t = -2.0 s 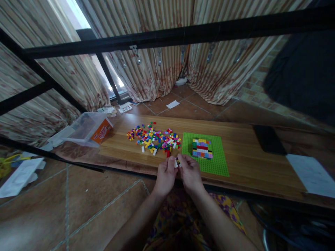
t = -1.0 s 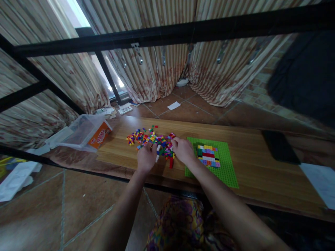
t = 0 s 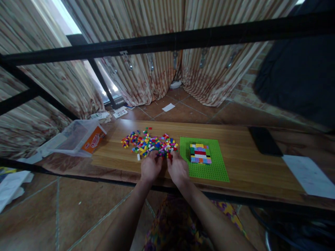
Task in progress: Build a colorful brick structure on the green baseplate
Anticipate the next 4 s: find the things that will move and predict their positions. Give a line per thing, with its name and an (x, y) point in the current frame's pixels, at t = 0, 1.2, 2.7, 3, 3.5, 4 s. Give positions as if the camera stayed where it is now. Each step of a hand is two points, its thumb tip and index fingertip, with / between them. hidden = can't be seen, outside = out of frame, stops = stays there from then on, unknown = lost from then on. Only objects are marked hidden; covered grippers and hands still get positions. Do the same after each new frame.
left hand: (159, 158)/(159, 153) (137, 160)/(136, 156) (131, 153)/(130, 151) stops
right hand: (170, 159)/(170, 156) (158, 150)/(156, 152) (206, 144)/(199, 144) (206, 144)/(200, 144) (205, 144)/(201, 145) (202, 145)/(199, 147)

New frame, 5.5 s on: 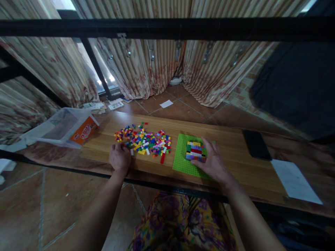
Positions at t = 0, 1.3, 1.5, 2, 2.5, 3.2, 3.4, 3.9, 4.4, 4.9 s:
right hand: (192, 159)/(198, 138) (200, 152)/(198, 151) (210, 146)/(209, 146) (204, 144)/(202, 143) (203, 144)/(202, 144) (204, 145)/(203, 142) (206, 145)/(204, 143) (172, 151)/(166, 151) (168, 150)/(164, 151) (168, 149)/(162, 150)

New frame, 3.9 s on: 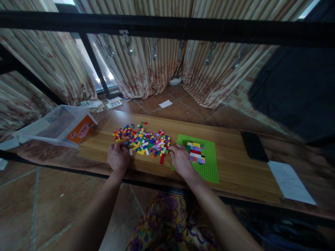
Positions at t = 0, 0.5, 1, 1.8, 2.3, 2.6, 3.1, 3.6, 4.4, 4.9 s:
right hand: (172, 152)/(166, 152) (167, 151)/(163, 151) (168, 150)/(162, 150) (204, 146)/(202, 139) (205, 147)/(203, 140) (203, 146)/(200, 139) (203, 148)/(201, 142) (210, 149)/(211, 144) (162, 148)/(160, 151) (164, 146)/(161, 148)

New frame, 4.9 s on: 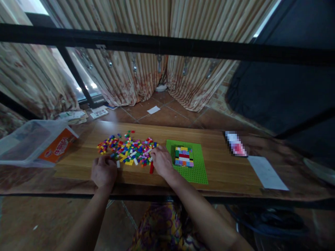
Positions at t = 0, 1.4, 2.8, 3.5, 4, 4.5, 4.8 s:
right hand: (153, 154)/(150, 156) (193, 151)/(191, 152) (190, 151)/(189, 149) (187, 151)/(186, 151) (150, 165)/(146, 164) (147, 161)/(146, 162) (159, 159)/(158, 157)

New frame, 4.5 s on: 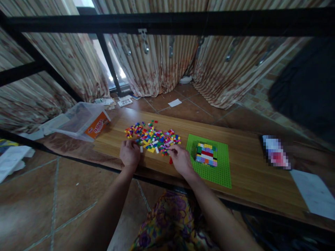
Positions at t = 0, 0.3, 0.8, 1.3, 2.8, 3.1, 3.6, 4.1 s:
small dark blue brick: hidden (181, 148) (208, 150) (222, 148) (215, 145) stops
right hand: (168, 151)/(167, 152) (183, 150)/(181, 149) (209, 155)/(208, 152) (223, 149)/(219, 147) (216, 147)/(213, 146) (225, 146)/(223, 144) (179, 154)/(174, 153) (160, 150)/(158, 151)

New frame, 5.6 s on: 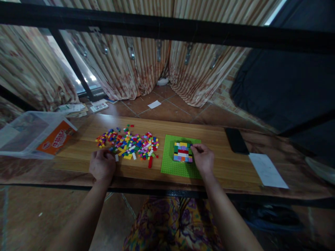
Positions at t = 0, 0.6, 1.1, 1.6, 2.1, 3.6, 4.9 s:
left hand: (108, 154)/(109, 152) (108, 154)/(108, 152) (108, 154)/(109, 152) (108, 154)/(108, 151) (108, 154)/(108, 152) (116, 157)/(117, 151) (174, 142)/(176, 143)
right hand: (192, 146)/(192, 147) (192, 147)/(191, 147) (191, 142)/(192, 144) (190, 142)/(190, 144) (203, 146)/(198, 148) (194, 149)/(191, 150) (194, 148)/(190, 150)

